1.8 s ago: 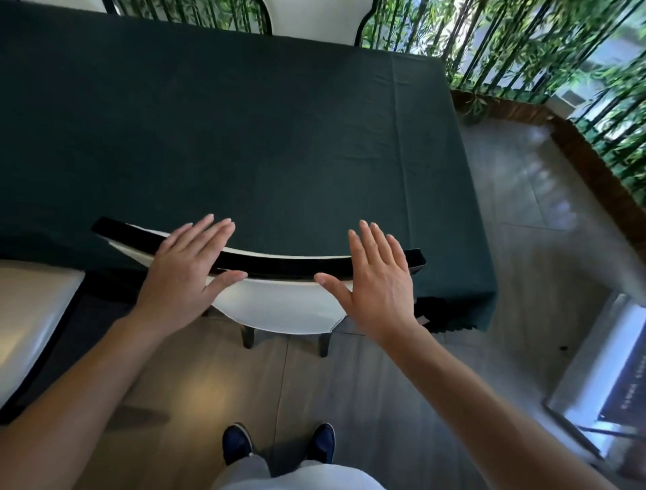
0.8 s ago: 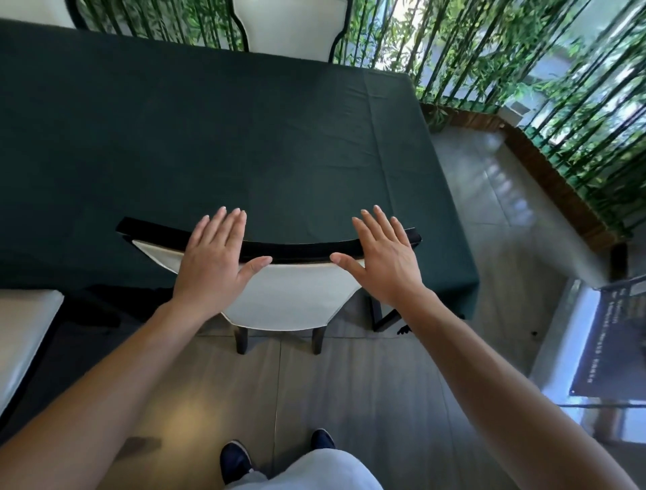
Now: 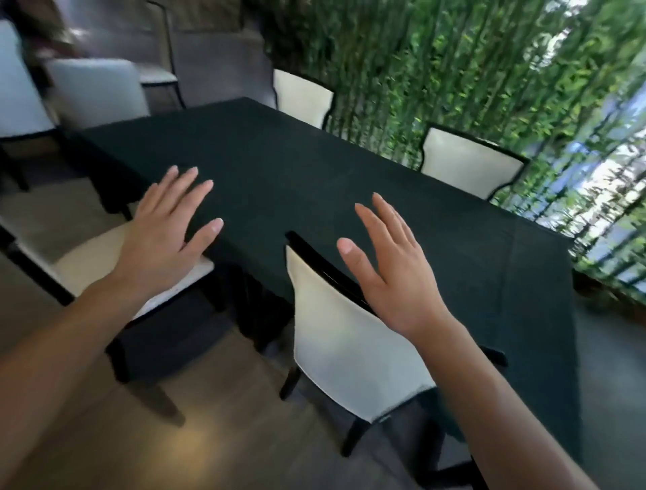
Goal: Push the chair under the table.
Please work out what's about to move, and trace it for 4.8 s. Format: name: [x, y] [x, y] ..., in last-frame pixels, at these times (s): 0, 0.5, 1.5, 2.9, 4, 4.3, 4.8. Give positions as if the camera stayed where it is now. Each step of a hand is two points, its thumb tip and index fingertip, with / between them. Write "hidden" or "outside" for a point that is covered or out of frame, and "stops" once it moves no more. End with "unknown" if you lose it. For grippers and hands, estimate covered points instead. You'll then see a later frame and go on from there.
left hand: [215, 220]/[205, 182] outside outside outside outside outside outside
right hand: [344, 240]/[358, 203] [129, 168]/[145, 129] outside outside outside outside outside

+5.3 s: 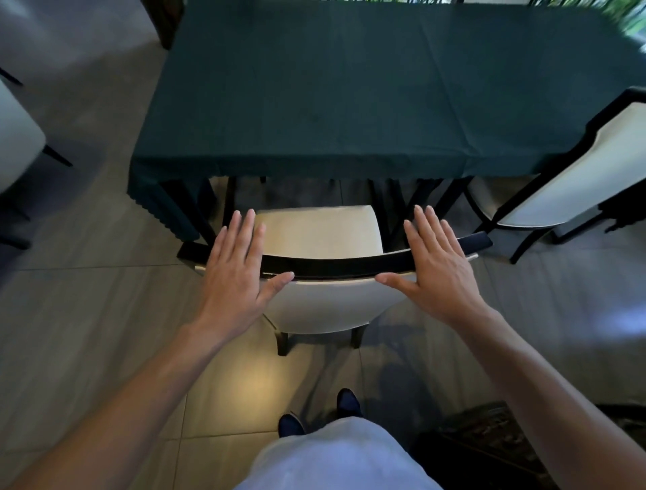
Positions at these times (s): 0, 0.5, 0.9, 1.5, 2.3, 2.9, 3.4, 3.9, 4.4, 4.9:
white dining chair with black frame: [323, 280] [312, 277] [309, 252] [318, 235] [317, 233] [296, 208] [298, 225] [311, 217] [317, 202] [306, 203]
left hand: [290, 268]/[263, 223] [256, 250]/[233, 206] [253, 189]/[229, 151] [302, 161]/[271, 127] [299, 168]/[249, 131] [253, 107]/[214, 73] [239, 128]/[195, 102] [281, 120]/[236, 92] [303, 98]/[263, 73] [272, 95]/[235, 68]
right hand: [377, 268]/[410, 216] [343, 251]/[383, 208] [338, 190]/[391, 157] [381, 157]/[417, 137] [378, 159]/[409, 129] [329, 110]/[365, 94] [312, 123]/[345, 105] [352, 116]/[378, 97] [369, 94]/[392, 69] [340, 91]/[366, 75]

